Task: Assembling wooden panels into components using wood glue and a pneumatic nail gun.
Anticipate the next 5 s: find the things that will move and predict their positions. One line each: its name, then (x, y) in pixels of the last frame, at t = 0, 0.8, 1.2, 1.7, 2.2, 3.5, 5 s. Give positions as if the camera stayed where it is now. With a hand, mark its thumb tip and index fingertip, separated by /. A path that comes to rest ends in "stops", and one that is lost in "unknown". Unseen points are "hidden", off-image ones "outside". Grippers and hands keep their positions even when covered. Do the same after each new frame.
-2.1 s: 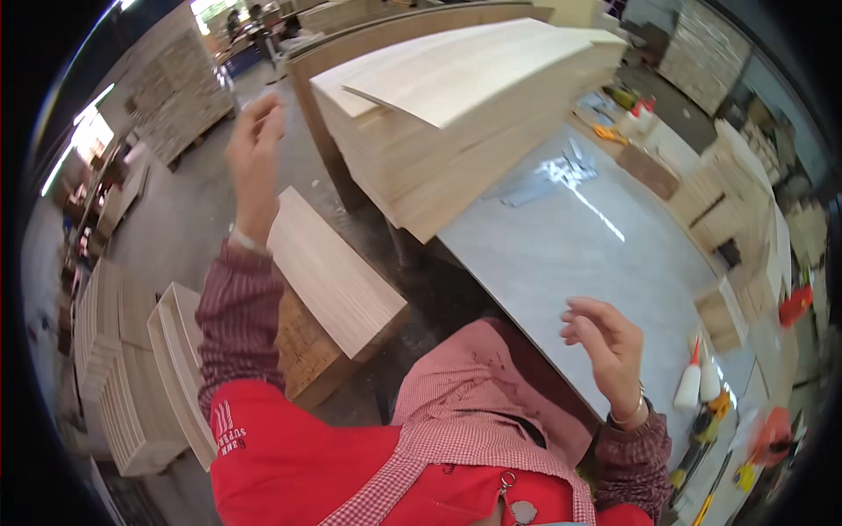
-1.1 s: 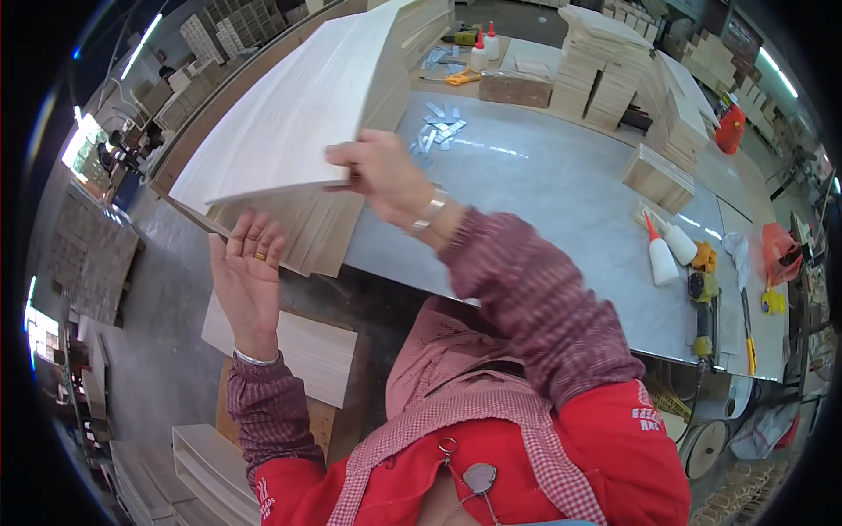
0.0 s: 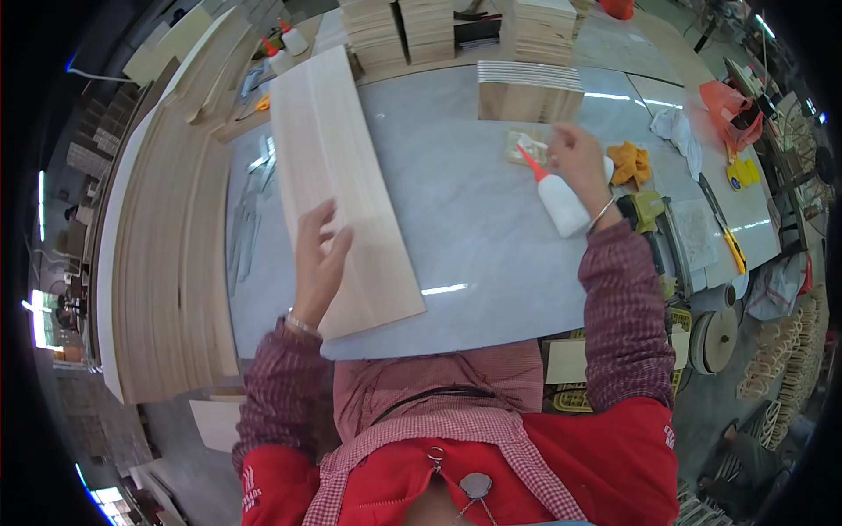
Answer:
long pale wooden panel: (337, 178) (337, 178) (337, 178) (337, 178) (366, 196) (374, 203) (365, 193)
small rectangular wooden end panel: (526, 103) (528, 102) (498, 130) (459, 239) (534, 294) (400, 311) (396, 323)
left hand: (350, 233)/(336, 204) (489, 111)/(476, 95) (429, 127)/(430, 130) (364, 234)/(376, 236) (324, 279)/(325, 278) (303, 268)/(308, 266) (366, 331)/(338, 295)
right hand: (543, 149)/(543, 144) (573, 112)/(578, 111) (568, 118)/(568, 117) (556, 217)/(555, 215) (594, 300)/(590, 291) (461, 285)/(455, 270) (472, 281)/(461, 263)

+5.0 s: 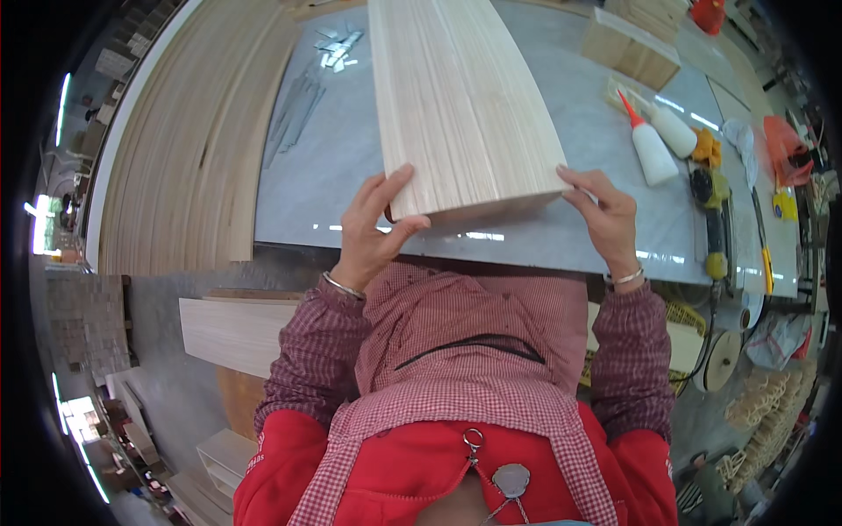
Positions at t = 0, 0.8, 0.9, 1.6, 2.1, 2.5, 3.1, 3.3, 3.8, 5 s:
long pale wooden panel: (454, 85) (457, 100) (458, 101) (455, 106) (455, 110) (454, 112) (456, 120) (456, 120) (459, 127) (446, 116)
small rectangular wooden end panel: (484, 210) (493, 202) (495, 204) (495, 204) (493, 201) (491, 201) (495, 203) (494, 203) (489, 206) (507, 206)
left hand: (433, 220)/(410, 170) (425, 209)/(406, 163) stops

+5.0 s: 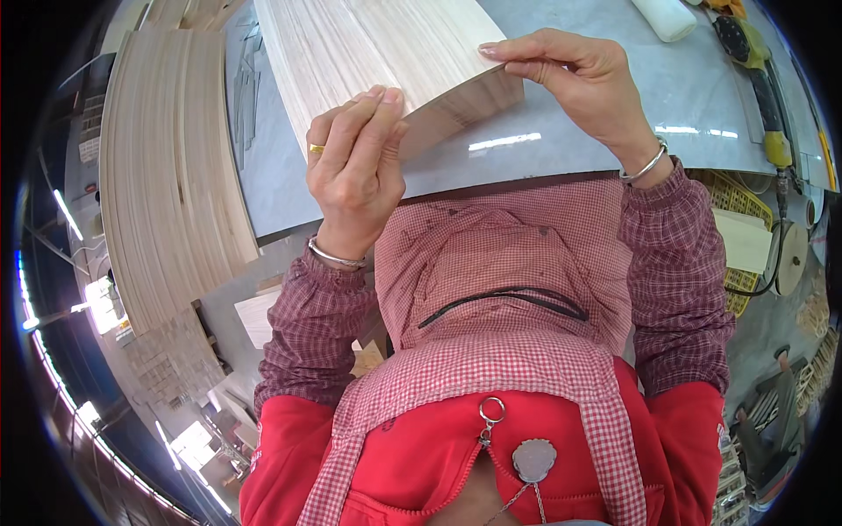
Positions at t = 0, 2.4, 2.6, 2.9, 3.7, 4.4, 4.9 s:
long pale wooden panel: (368, 39) (364, 54) (364, 53) (364, 52) (368, 56) stops
right hand: (512, 66)/(487, 50) (502, 78)/(476, 58) (502, 76)/(476, 62) (508, 73)/(479, 58) (503, 76)/(470, 51) (746, 92)/(760, 70) (756, 104)/(757, 99)

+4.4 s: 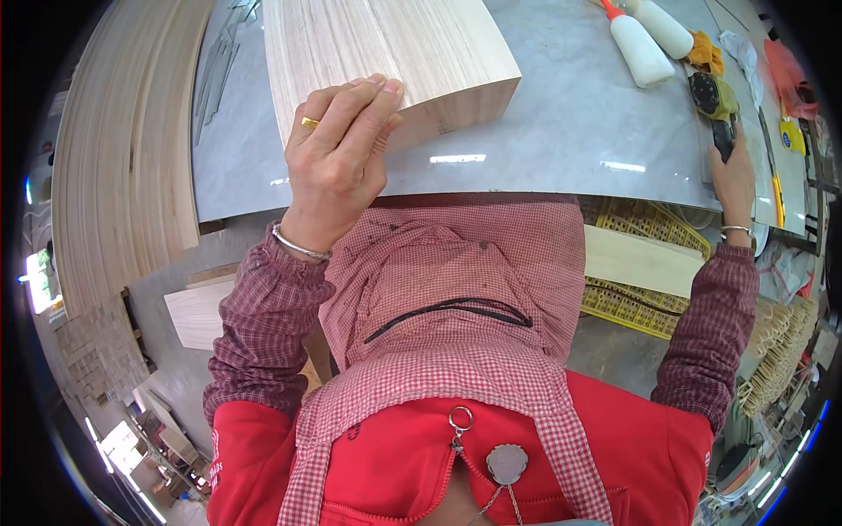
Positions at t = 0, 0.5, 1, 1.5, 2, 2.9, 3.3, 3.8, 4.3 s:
long pale wooden panel: (384, 37) (377, 41) (394, 32) (394, 34) (390, 30) (419, 5) outside (388, 17) (395, 32)
small rectangular wooden end panel: (447, 113) (447, 114) (474, 111) (473, 112) (474, 112) (513, 102) (461, 131) (453, 124) (443, 127)
yellow pneumatic nail gun: (720, 125) (738, 138) (675, 134) (668, 133) (672, 139) (690, 148) (717, 190) (599, 169) (513, 156)
left hand: (390, 115)/(404, 89) (395, 110)/(410, 87) (419, 105)/(434, 80) (422, 107)/(435, 84) (425, 106)/(437, 85) (458, 103)/(471, 82) (406, 131)/(411, 99) (416, 112)/(415, 92) (417, 112)/(419, 89)
right hand: (716, 144)/(734, 126) (727, 157)/(728, 152) (677, 172)/(684, 182) (676, 168)/(681, 178) (668, 191)/(680, 202) (657, 210)/(660, 223) (629, 225)/(636, 227) (624, 240)/(630, 241) (574, 228)/(590, 238)

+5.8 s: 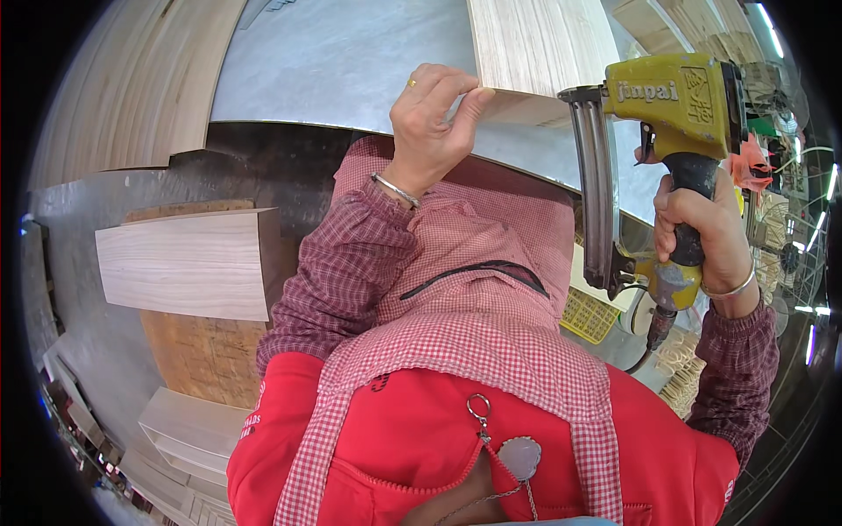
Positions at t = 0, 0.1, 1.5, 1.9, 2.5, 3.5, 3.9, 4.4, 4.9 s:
long pale wooden panel: (539, 37) (537, 36) (546, 35) (548, 34) (549, 36) (560, 18) (561, 17) (553, 13) outside
small rectangular wooden end panel: (526, 109) (524, 109) (531, 109) (532, 108) (535, 110) (527, 111) (526, 111) (518, 113) (540, 120)
yellow pneumatic nail gun: (668, 164) (667, 163) (672, 168) (674, 170) (676, 172) (667, 152) (660, 149) (650, 146) (694, 184)
left hand: (486, 92)/(479, 90) (486, 93)/(478, 91) (492, 93)/(504, 67) (497, 94)/(499, 71) (495, 93)/(489, 89) (523, 61)/(505, 47) (524, 64)/(503, 50) (521, 69)/(503, 51) (392, 82)/(392, 98)

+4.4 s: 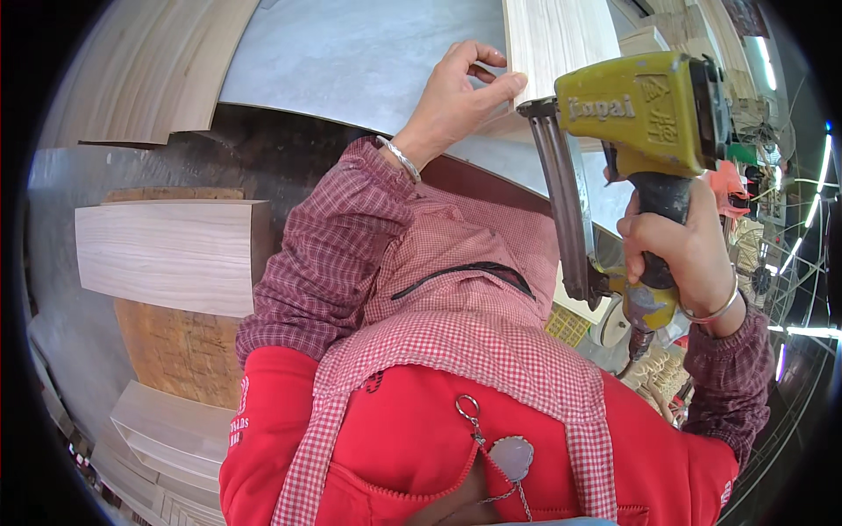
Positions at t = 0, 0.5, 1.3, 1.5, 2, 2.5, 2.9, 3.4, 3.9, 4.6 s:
long pale wooden panel: (559, 34) (533, 3) (533, 3) (533, 3) outside outside (666, 222) (603, 106) (533, 25) (539, 3)
small rectangular wooden end panel: (513, 126) (534, 134) (534, 134) (534, 134) (503, 133) hidden hidden hidden outside outside
yellow pneumatic nail gun: (638, 171) (672, 206) (657, 201) (655, 200) (668, 208) (704, 215) stops
left hand: (524, 85)/(508, 65) (395, 82)/(393, 98) outside outside outside outside (583, 61)/(553, 47) (641, 18)/(649, 6) (474, 38)/(467, 3) (605, 42)/(597, 14)
right hand: (632, 223)/(636, 228) (659, 225)/(657, 218) (647, 209)/(655, 210) (639, 200)/(654, 208) (657, 194)/(675, 199) (708, 194)/(732, 182) (698, 189)/(719, 163) (644, 161)/(639, 175) (553, 46)/(543, 59) (656, 108)/(656, 104)

